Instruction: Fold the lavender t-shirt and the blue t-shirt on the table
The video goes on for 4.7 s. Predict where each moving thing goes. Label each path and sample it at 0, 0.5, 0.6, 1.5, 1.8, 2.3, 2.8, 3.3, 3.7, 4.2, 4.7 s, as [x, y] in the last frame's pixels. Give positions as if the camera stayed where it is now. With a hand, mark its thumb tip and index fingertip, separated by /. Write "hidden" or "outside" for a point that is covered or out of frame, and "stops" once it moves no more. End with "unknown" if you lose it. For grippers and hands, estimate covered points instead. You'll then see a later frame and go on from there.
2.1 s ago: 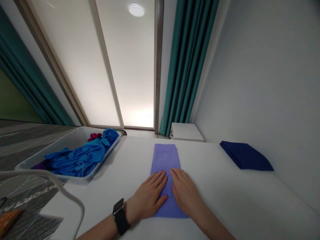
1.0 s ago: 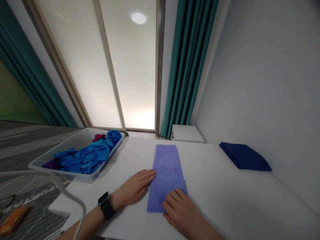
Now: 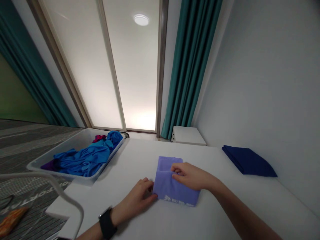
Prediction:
right hand: [173, 175]/[171, 178] [167, 162]/[168, 163] [167, 163]/[168, 165] [169, 160]/[171, 167] [171, 159]/[173, 163] [172, 158]/[174, 161] [163, 179]/[168, 166] [169, 176]/[170, 166] [170, 178]/[173, 166] [171, 173]/[168, 160] [174, 167]/[171, 158]

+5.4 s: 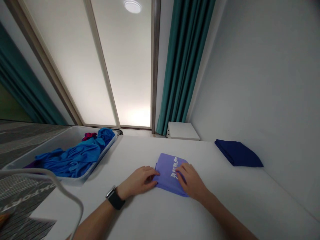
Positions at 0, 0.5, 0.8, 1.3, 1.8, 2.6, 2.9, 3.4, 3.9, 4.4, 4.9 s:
lavender t-shirt: [173, 174] [172, 173] [172, 174] [172, 173] [172, 173] [172, 173] [171, 173] [169, 176] [168, 179] stops
left hand: [157, 182]/[160, 178] [159, 182]/[163, 178] [181, 209]/[183, 199] [181, 207]/[184, 195] [179, 207]/[184, 198] [156, 153]/[159, 154] [163, 152]/[161, 158] [153, 160]/[156, 164] [152, 162]/[155, 166] [156, 161]/[151, 166] [151, 159]/[149, 165]
right hand: [178, 173]/[175, 173] [189, 192]/[188, 195] [188, 190]/[188, 194] [188, 193]/[188, 195] [190, 196]/[183, 196] [185, 171]/[183, 163] [183, 173]/[182, 164] [161, 174]/[157, 176] [158, 160]/[158, 163] [160, 161]/[157, 161] [160, 161]/[157, 161]

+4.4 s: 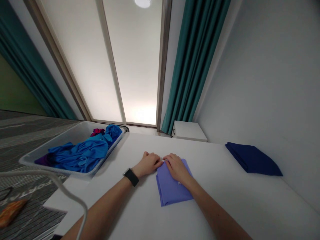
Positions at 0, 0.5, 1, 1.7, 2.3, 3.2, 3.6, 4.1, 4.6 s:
left hand: [163, 161]/[158, 166] [158, 158]/[156, 164] [161, 161]/[159, 165] [151, 177]/[157, 176] [153, 198]/[163, 187] [155, 193]/[164, 179] [155, 193]/[164, 179] unknown
right hand: [167, 161]/[163, 161] [167, 161]/[163, 161] [162, 187]/[164, 184] [166, 205]/[164, 199] [165, 200]/[165, 200] [166, 198]/[165, 205] [164, 175]/[162, 174] [158, 153]/[159, 159] [158, 158]/[161, 161]

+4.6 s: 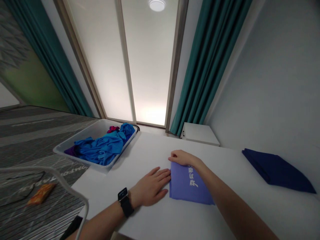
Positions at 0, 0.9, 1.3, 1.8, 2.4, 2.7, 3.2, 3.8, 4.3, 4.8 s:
left hand: [167, 192]/[174, 179] [167, 192]/[174, 179] [166, 192]/[174, 179] [167, 192]/[174, 180] [177, 159]/[176, 162] [178, 160]/[175, 163] [181, 157]/[177, 160] [180, 158]/[177, 161] [177, 160]/[174, 162] [179, 164]/[181, 157]
right hand: [169, 159]/[171, 161] [168, 158]/[172, 163] [171, 159]/[173, 163] [172, 162]/[173, 163] [180, 156]/[180, 160] [181, 157]/[181, 161] [181, 157]/[179, 160] [181, 153]/[179, 160] [179, 158]/[179, 162] [187, 161]/[184, 157]

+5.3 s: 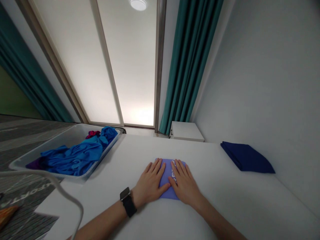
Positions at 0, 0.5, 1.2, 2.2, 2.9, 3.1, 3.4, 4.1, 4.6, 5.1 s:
lavender t-shirt: [170, 178] [173, 177] [173, 177] [173, 177] [173, 177] [173, 177] [173, 178] [178, 168] [179, 170] [203, 170]
left hand: [170, 185]/[167, 164] [131, 149]/[138, 144] [166, 183]/[169, 164] [164, 181]/[170, 175] [164, 187]/[169, 181] [166, 168]/[170, 163] [176, 162]/[176, 162] [169, 155]/[167, 155] [170, 158]/[168, 157] [189, 158]/[185, 158]
right hand: [170, 177]/[171, 163] [207, 157]/[199, 150] [186, 164]/[185, 154] [184, 157]/[182, 160] [177, 162]/[179, 164] [173, 163]/[180, 167] [174, 161]/[179, 164] [180, 153]/[184, 156] [185, 163]/[183, 163] [207, 162]/[203, 161]

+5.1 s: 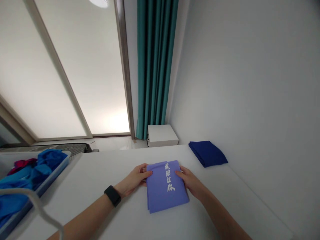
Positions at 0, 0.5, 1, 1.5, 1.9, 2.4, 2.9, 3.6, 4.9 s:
lavender t-shirt: [166, 185] [204, 176] [210, 151] [208, 152] [212, 147] stops
left hand: [155, 172]/[153, 171] [190, 165]/[186, 165] [197, 145]/[194, 146] [198, 147]/[194, 147] [200, 143]/[197, 142] [200, 143]/[195, 139] [203, 146]/[193, 142] [201, 146]/[192, 142] [200, 144]/[198, 143]
right hand: [174, 171]/[171, 169] [205, 164]/[204, 166] [209, 144]/[209, 146] [218, 154]/[217, 153] [224, 151]/[224, 148] [226, 155]/[222, 153] [223, 155]/[220, 153] stops

